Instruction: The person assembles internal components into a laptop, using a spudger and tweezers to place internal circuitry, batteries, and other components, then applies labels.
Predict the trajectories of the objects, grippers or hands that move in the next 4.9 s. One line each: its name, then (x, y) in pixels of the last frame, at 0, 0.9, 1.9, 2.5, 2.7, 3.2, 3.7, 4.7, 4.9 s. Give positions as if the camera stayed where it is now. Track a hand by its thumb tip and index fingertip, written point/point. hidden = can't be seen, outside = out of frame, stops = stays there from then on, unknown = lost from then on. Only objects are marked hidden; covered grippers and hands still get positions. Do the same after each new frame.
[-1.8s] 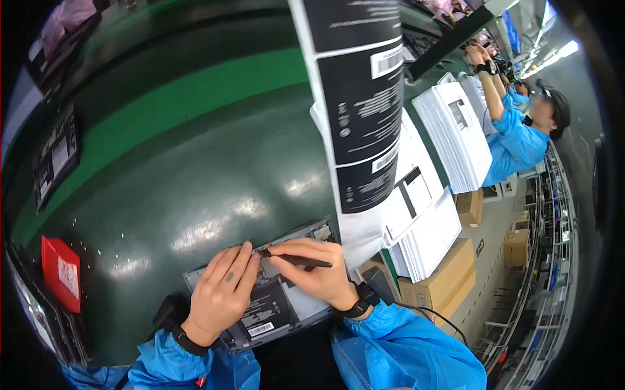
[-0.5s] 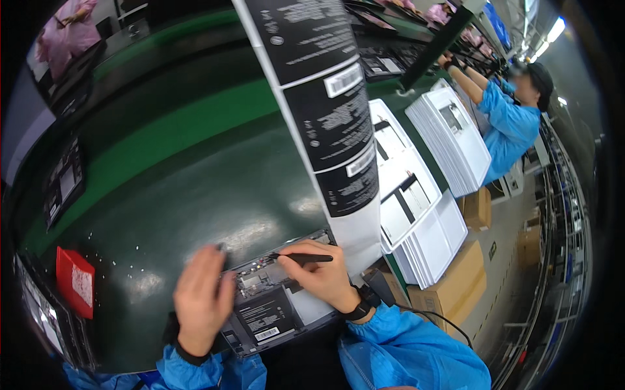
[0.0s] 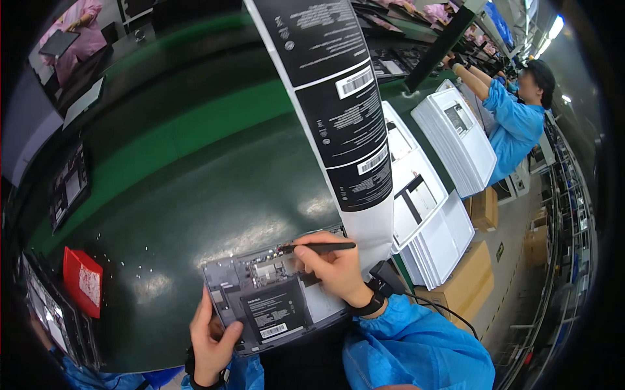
open tablet chassis with battery: (275, 292) (162, 117) (134, 132) stops
open tablet chassis with battery: hidden hidden (366, 65) (366, 65) (366, 65) (366, 65) (373, 64) (243, 154) (272, 258)
black tweezers: (322, 248) (362, 232) (360, 233) (354, 228) (359, 233) (367, 234) (368, 233) (351, 235) (363, 232)
left hand: (244, 326)/(216, 286) (132, 166)/(119, 151) (161, 262)/(136, 236) (289, 174)/(278, 143) (312, 141)/(303, 117) (339, 103)/(324, 85) (356, 97)/(341, 84) (183, 167)/(183, 154) (203, 284)/(179, 250)
right hand: (297, 252)/(294, 242) (345, 231)/(346, 224) (342, 234)/(341, 226) (336, 230)/(337, 224) (338, 235)/(338, 230) (345, 236)/(345, 230) (347, 233)/(347, 228) (339, 234)/(339, 230) (346, 231)/(344, 227)

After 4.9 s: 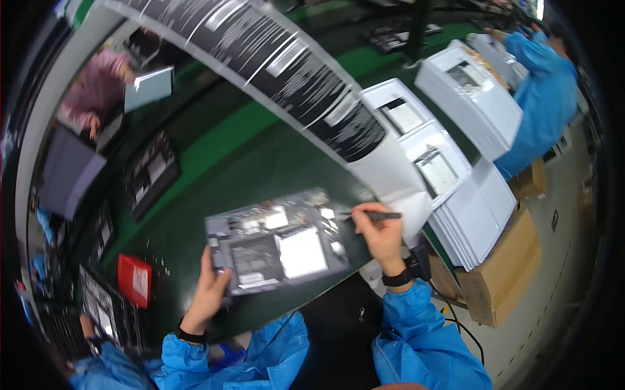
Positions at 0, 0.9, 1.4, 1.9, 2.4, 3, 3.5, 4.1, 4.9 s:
open tablet chassis with battery: (276, 244) (266, 283) (260, 280) (260, 280) (262, 280) (267, 280) (253, 288) (255, 285) (256, 283)
black tweezers: (374, 214) (336, 256) (332, 259) (327, 261) (334, 258) (330, 255) (335, 257) stops
left hand: (227, 271)/(210, 244) (292, 264)/(290, 256) (294, 269)/(291, 260) (292, 268)/(289, 259) (293, 266)/(291, 257) (179, 249)/(175, 236) (294, 268)/(289, 258) stops
right hand: (355, 215)/(354, 211) (320, 260)/(322, 248) unknown

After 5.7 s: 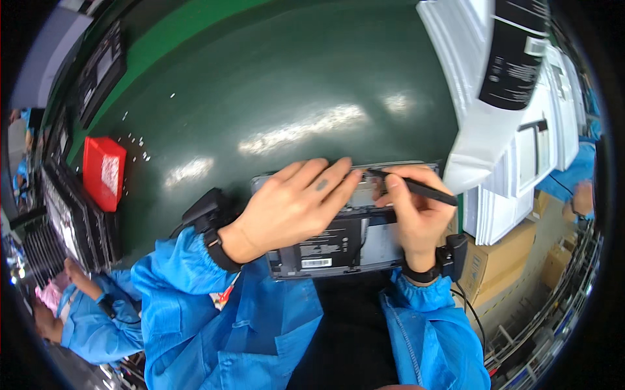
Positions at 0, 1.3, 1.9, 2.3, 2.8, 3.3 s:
open tablet chassis with battery: (347, 220) (327, 226) (321, 215) outside outside outside
black tweezers: (413, 186) (417, 182) (439, 178) hidden hidden hidden
left hand: (325, 202)/(352, 173) (308, 179)/(287, 163) (297, 250)/(284, 197) (160, 41)/(173, 25) outside (419, 83)/(428, 37)
right hand: (387, 180)/(390, 171) (392, 176)/(392, 171) (413, 162)/(415, 163) (393, 88)/(390, 88) (390, 53)/(392, 35) (417, 297)/(384, 286)

